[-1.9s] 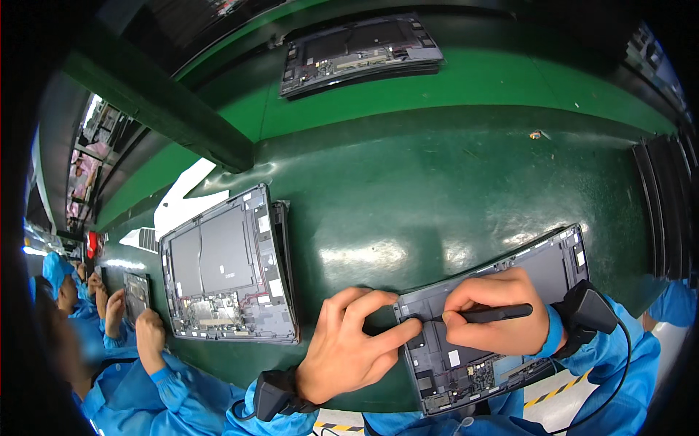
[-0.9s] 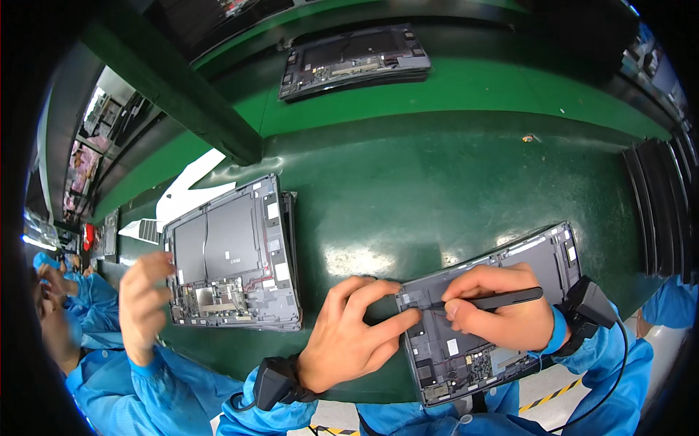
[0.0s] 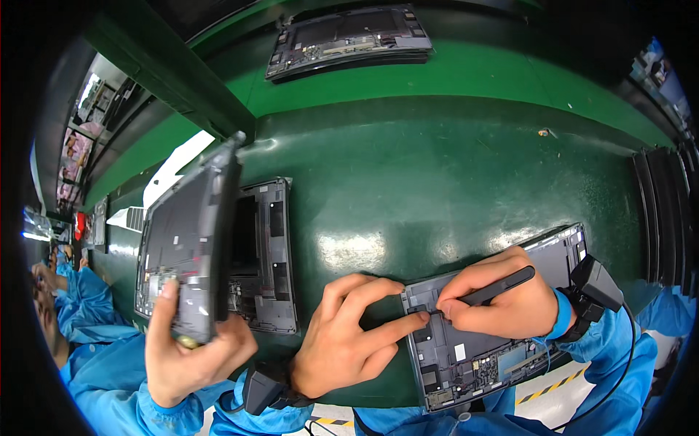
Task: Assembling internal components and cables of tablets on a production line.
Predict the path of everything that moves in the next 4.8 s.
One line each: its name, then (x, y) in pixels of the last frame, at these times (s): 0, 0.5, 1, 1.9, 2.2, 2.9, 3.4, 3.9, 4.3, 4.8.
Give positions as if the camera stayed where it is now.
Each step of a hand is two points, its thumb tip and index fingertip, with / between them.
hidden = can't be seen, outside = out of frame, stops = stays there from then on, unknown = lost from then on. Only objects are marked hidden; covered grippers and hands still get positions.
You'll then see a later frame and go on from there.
open gray tablet chassis: (497, 318) (503, 315) (510, 311) (509, 316) stops
black tweezers: (489, 289) (496, 300) (508, 323) (494, 376) (535, 355) (513, 326) (503, 348) (507, 286) (504, 307) (499, 341)
left hand: (383, 336)/(422, 319) (387, 335)/(425, 315) (397, 333)/(434, 312) (401, 338)/(433, 314) (408, 335)/(439, 314) (405, 335)/(438, 315) (409, 333)/(437, 314) (413, 342)/(437, 323) (409, 342)/(432, 333) (416, 354)/(431, 341)
right hand: (448, 311)/(444, 305) (455, 313)/(456, 306) (472, 314)/(471, 303) (464, 354)/(466, 343) (489, 355)/(493, 335) (481, 332)/(484, 318) (473, 352)/(477, 340) (477, 305)/(476, 294) (474, 326)/(470, 311) (471, 345)/(469, 330)

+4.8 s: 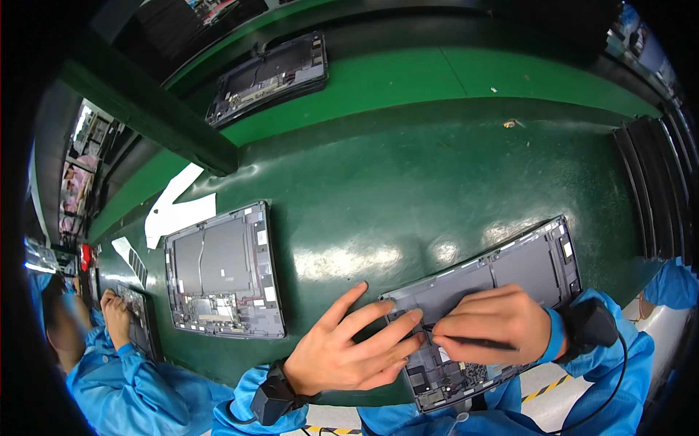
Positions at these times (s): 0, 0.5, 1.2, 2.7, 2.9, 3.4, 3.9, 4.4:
open gray tablet chassis: (487, 314) (477, 322) (485, 329) (486, 331) (485, 331) (486, 333) (490, 333) (497, 331)
black tweezers: (474, 341) (478, 395) (490, 383) (488, 367) (486, 371) (487, 372) (494, 359) (498, 360)
left hand: (398, 356)/(412, 343) (404, 356)/(417, 335) (406, 363)/(424, 344) (408, 367)/(427, 352) (407, 366)/(426, 354) (409, 374)/(424, 357) (413, 378)/(428, 365) (419, 382)/(431, 368)
right hand: (447, 346)/(441, 331) (453, 370)/(444, 357) (453, 375)/(453, 362) (455, 374)/(452, 363) (454, 375)/(450, 364) (454, 378)/(452, 367) (458, 373)/(460, 364) (466, 369)/(468, 362)

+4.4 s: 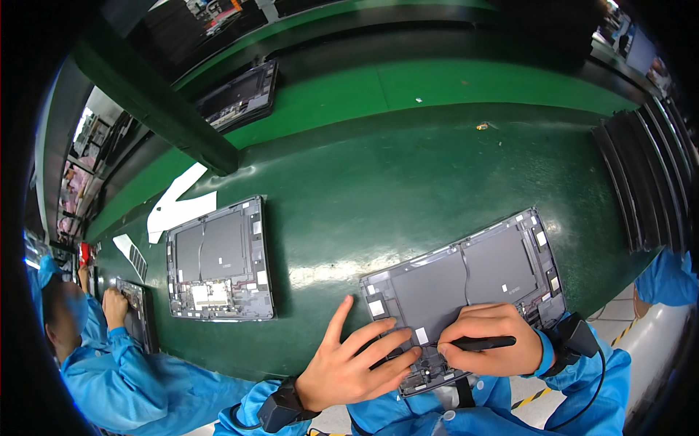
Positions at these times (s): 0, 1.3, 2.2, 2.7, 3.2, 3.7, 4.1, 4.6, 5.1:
open gray tablet chassis: (464, 303) (465, 301) (472, 321) (467, 325) (214, 268) (190, 266) stops
black tweezers: (476, 343) (487, 350) (500, 322) (574, 282) (585, 308) (591, 327) (594, 338) hidden hidden
left hand: (402, 370)/(412, 354) (399, 367)/(414, 359) (408, 364)/(419, 348) (407, 336)/(371, 291) (172, 269)/(163, 249) (501, 173)/(503, 79) (499, 140)/(471, 93) (449, 153)/(430, 125) (458, 168)/(449, 141)
right hand: (444, 352)/(446, 345) (453, 358)/(453, 345) (468, 334)/(469, 328) (564, 267)/(556, 246) (273, 260)/(270, 235) (594, 330)/(590, 322) (579, 344)/(574, 338) (570, 330)/(562, 326) (577, 311)/(569, 309)

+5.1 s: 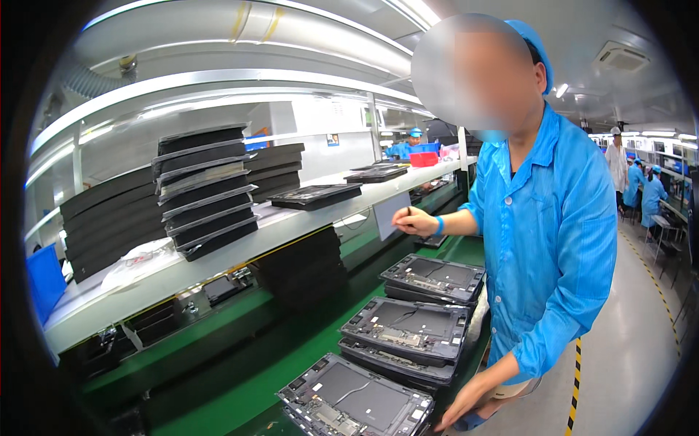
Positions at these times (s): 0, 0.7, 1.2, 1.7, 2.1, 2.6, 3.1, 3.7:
right hand: outside outside outside outside outside outside (383, 209)/(375, 205) (229, 115)/(219, 121)

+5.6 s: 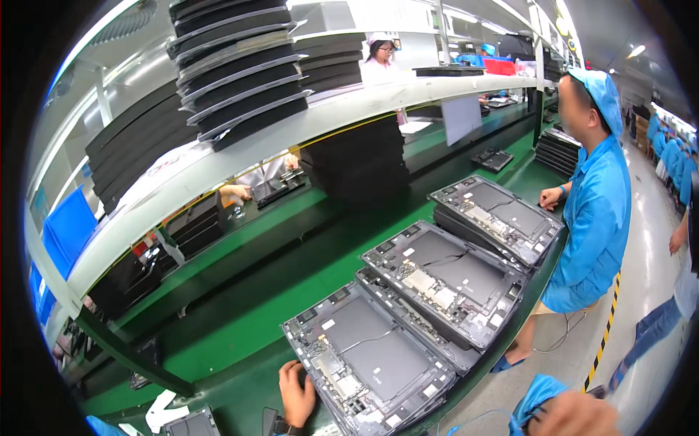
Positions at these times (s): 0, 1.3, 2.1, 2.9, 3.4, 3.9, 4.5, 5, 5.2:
black tweezers: hidden hidden hidden hidden hidden (354, 433) outside outside outside
open gray tablet chassis: (366, 358) (340, 386) hidden outside outside outside stops
left hand: (307, 378)/(299, 366) (239, 336)/(252, 325) outside outside outside outside outside outside outside
right hand: outside outside/(387, 429) outside outside/(354, 422) outside/(346, 432) (343, 431)/(338, 420) outside outside outside

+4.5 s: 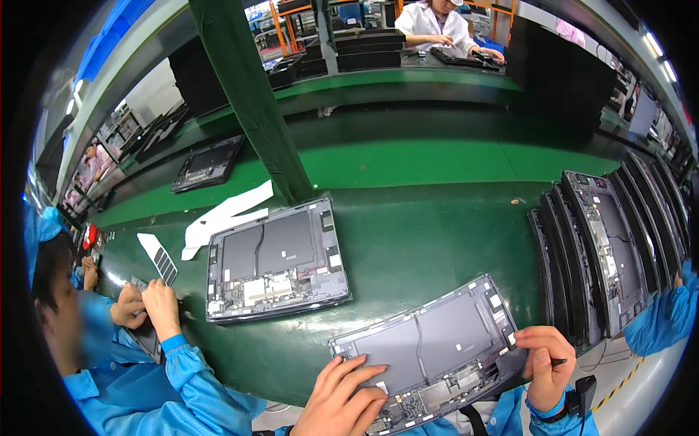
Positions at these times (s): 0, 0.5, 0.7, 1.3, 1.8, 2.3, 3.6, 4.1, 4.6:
black tweezers: (555, 362) (460, 387) (453, 391) (461, 404) (452, 417) (441, 423) (454, 425) (445, 413) (450, 407)
left hand: (379, 400)/(379, 392) (405, 372)/(408, 362) (391, 383)/(395, 371) (386, 403)/(386, 395) (386, 403)/(388, 393) (389, 410)/(392, 398) (375, 418)/(379, 406) stops
right hand: (537, 348)/(519, 341) (435, 403)/(430, 388) (429, 405)/(422, 391) (430, 403)/(428, 394) (422, 411)/(422, 398) (421, 413)/(426, 399) (418, 415)/(418, 404) (407, 412)/(408, 400) (416, 409)/(416, 398)

